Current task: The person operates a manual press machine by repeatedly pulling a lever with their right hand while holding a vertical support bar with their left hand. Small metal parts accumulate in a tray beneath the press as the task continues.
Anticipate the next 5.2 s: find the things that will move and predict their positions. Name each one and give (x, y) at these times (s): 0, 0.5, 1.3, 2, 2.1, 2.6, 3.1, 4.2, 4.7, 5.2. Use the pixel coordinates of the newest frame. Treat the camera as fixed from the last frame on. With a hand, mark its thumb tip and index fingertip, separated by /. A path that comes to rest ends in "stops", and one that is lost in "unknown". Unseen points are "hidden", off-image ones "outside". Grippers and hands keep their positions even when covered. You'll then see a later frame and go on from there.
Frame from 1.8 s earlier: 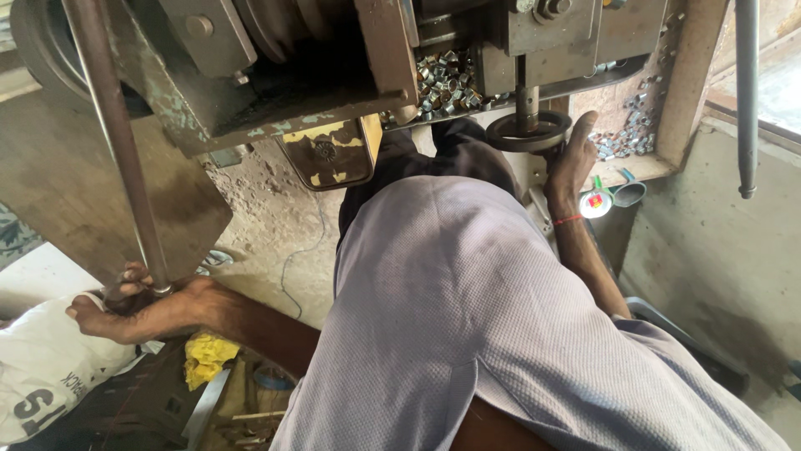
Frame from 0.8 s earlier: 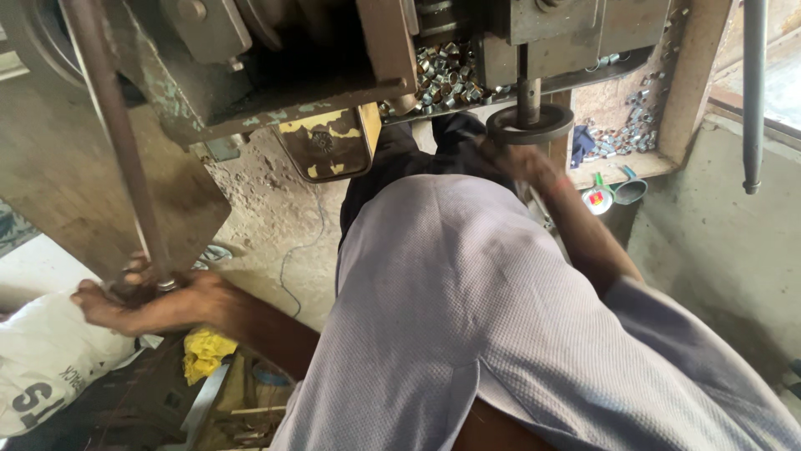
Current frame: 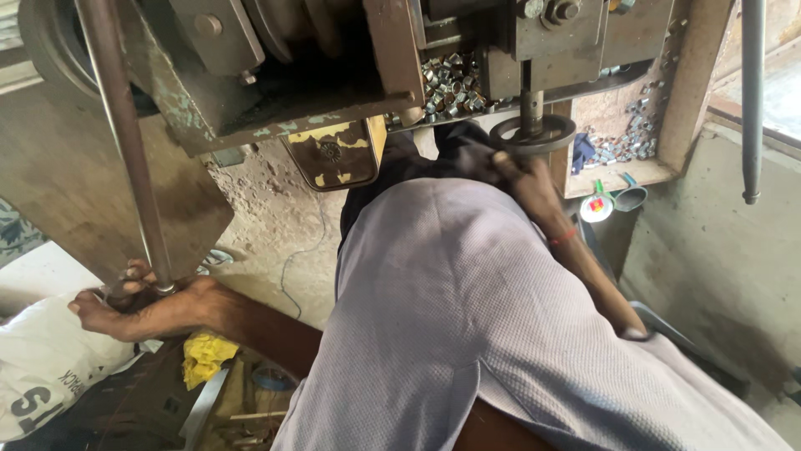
right hand: (502, 157)/(498, 155) (606, 119)/(556, 143) (508, 174)/(500, 171) (542, 138)/(534, 128) (510, 138)/(507, 132) (604, 118)/(550, 135) (487, 138)/(491, 144) (543, 132)/(543, 121) (599, 117)/(548, 135) (558, 129)/(534, 133)

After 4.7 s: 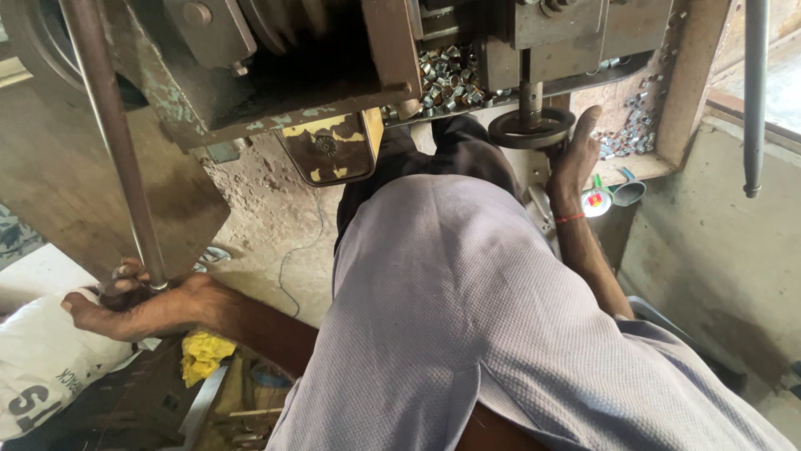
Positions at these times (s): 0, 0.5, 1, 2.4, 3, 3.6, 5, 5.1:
right hand: (603, 108)/(550, 127) (561, 121)/(536, 125) (533, 157)/(521, 159) (607, 107)/(554, 127) (529, 127)/(524, 130) (519, 130)/(516, 128) (505, 137)/(505, 133) (505, 131)/(506, 129)

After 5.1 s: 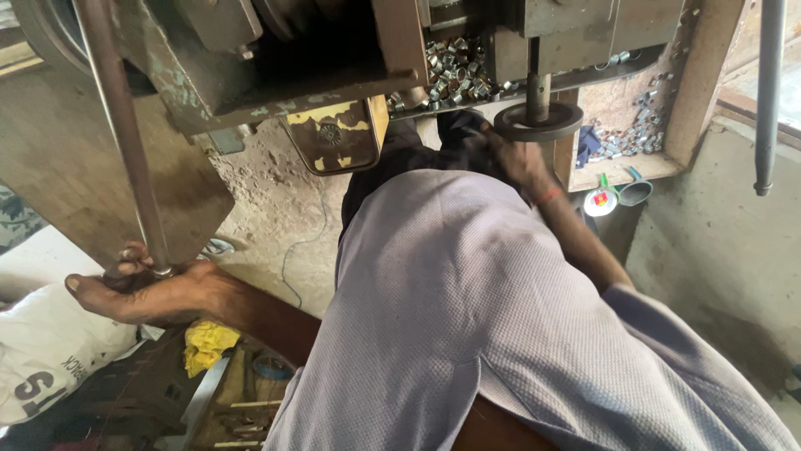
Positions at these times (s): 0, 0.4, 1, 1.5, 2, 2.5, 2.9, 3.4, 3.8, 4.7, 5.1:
left hand: (76, 287)/(73, 270) (80, 292)/(72, 267) (75, 298)/(91, 281) (70, 298)/(73, 282) (77, 299)/(71, 277) (72, 295)/(70, 279) (83, 292)/(85, 279) (76, 293)/(73, 282) (79, 295)/(73, 278) (72, 290)/(93, 279) (104, 285)/(99, 271)
right hand: (510, 130)/(511, 128) (516, 151)/(513, 152) (556, 138)/(544, 125) (602, 109)/(550, 114) (591, 116)/(547, 143) (546, 146)/(537, 152) (531, 134)/(523, 122) (515, 131)/(511, 126) (613, 105)/(557, 119) (554, 146)/(538, 157) (532, 127)/(527, 122)

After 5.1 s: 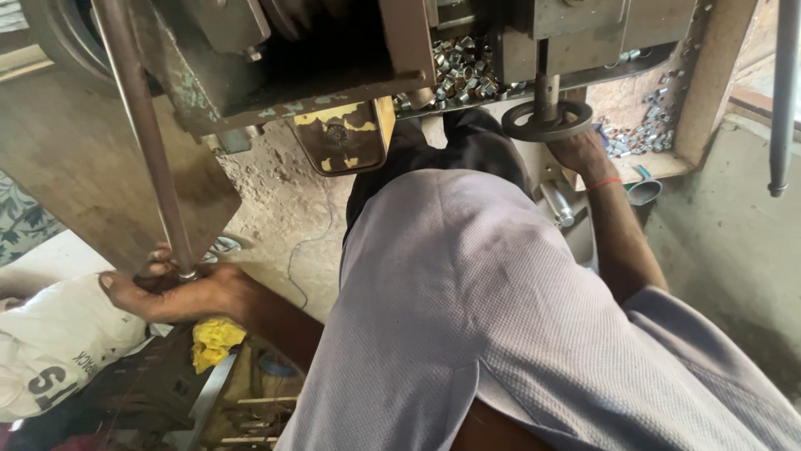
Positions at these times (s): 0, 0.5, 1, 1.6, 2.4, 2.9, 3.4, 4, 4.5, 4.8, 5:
long steel lever bar: (146, 134) (135, 131) (136, 133) (136, 133) (130, 133) (135, 131) (130, 132) (130, 132) stops
left hand: (110, 284)/(106, 270) (84, 289)/(78, 276) (89, 288)/(85, 275) (85, 285)/(78, 275) (79, 295)/(77, 277) (87, 299)/(88, 282) (85, 294)/(79, 278) (86, 293)/(83, 276) (98, 299)/(95, 278) (87, 300)/(85, 280) (91, 302)/(84, 284)
right hand: (537, 127)/(532, 122) (522, 124)/(520, 121) (611, 109)/(559, 119) (502, 133)/(502, 134) (504, 147)/(503, 135) (530, 139)/(523, 155) (619, 107)/(562, 124) (562, 138)/(550, 145) (537, 130)/(534, 125) (562, 141)/(552, 127) (509, 144)/(508, 135)

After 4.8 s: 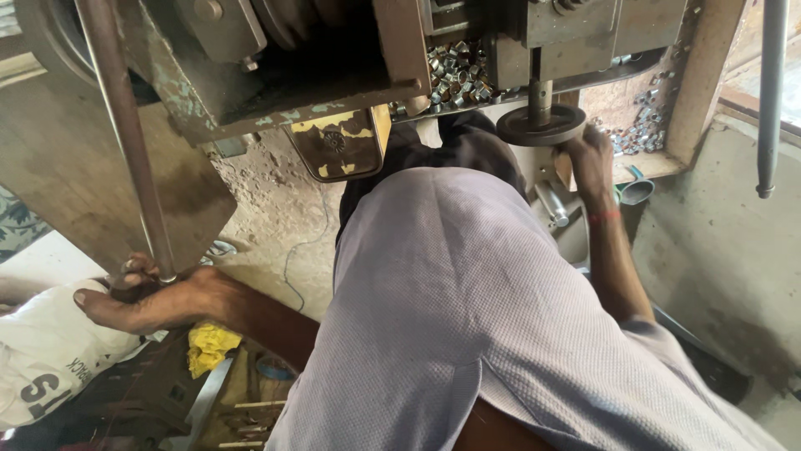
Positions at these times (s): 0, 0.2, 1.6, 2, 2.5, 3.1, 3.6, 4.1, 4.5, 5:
left hand: (80, 306)/(77, 286) (83, 309)/(76, 289) (78, 306)/(89, 289) (100, 306)/(100, 283) (86, 312)/(85, 295) (89, 312)/(80, 294) (87, 309)/(83, 291) (108, 304)/(101, 279) (83, 307)/(83, 288) (86, 308)/(78, 288)
right hand: (556, 144)/(546, 129) (504, 146)/(503, 137) (533, 162)/(527, 165) (526, 134)/(520, 126) (501, 152)/(501, 145) (616, 111)/(562, 136) (518, 133)/(518, 132) (537, 134)/(526, 132) (530, 160)/(525, 160) (598, 118)/(555, 117)

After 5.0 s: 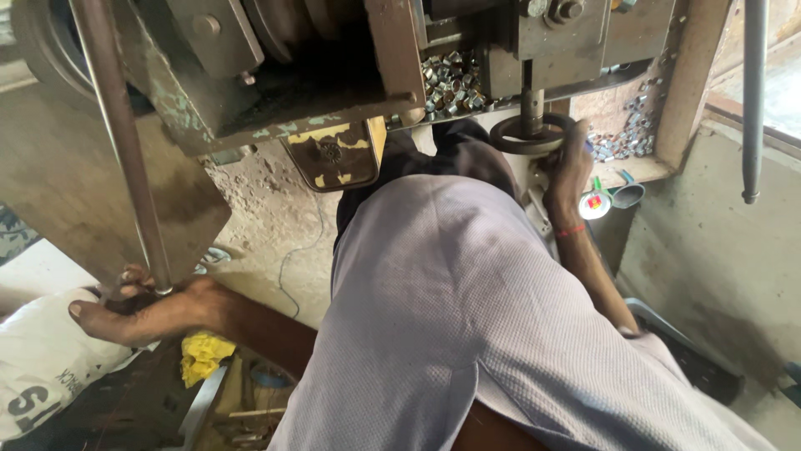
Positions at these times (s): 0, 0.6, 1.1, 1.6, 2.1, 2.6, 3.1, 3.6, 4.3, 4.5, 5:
left hand: (79, 317)/(70, 297) (79, 311)/(71, 296) (79, 317)/(66, 294) (78, 315)/(74, 295) (79, 317)/(83, 297) (77, 320)/(76, 301) (77, 318)/(78, 295) (100, 313)/(90, 291) (77, 316)/(78, 294) (75, 316)/(82, 296) (78, 317)/(71, 298)
right hand: (587, 126)/(546, 125) (565, 131)/(532, 147) (528, 169)/(517, 164) (494, 155)/(496, 145) (524, 148)/(504, 158) (602, 116)/(553, 138) (538, 137)/(532, 142) (531, 142)/(526, 134) (538, 135)/(524, 161) (594, 119)/(549, 117) (587, 124)/(546, 125)

